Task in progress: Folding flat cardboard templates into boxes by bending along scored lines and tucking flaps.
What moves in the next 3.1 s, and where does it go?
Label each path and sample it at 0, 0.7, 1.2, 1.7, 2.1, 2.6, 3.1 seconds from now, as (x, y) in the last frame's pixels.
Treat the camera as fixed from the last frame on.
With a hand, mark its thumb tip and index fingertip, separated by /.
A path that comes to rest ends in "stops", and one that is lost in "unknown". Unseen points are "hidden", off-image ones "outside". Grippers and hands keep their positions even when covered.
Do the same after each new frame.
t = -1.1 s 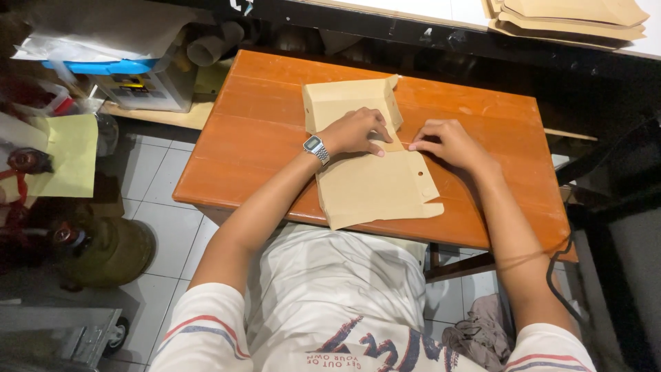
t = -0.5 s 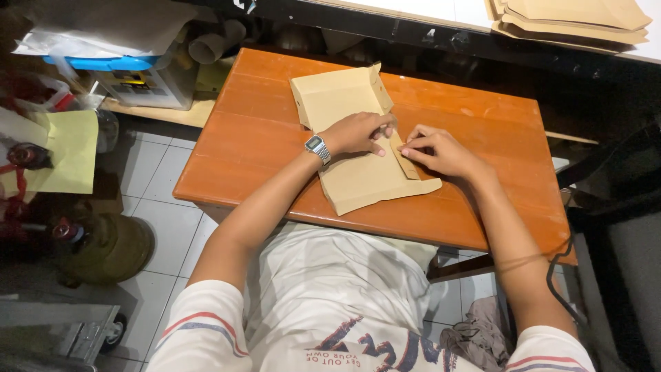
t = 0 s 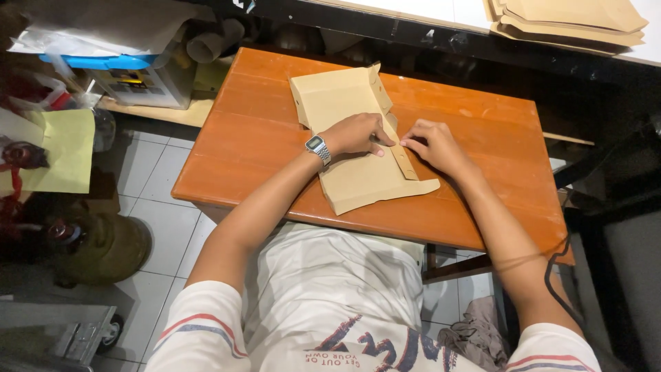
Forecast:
right hand: (403, 144)/(403, 142) (398, 137)/(400, 135) (405, 154)/(407, 149) (409, 162)/(414, 159) (410, 166)/(417, 163) (411, 170)/(416, 167) (413, 178)/(421, 180)

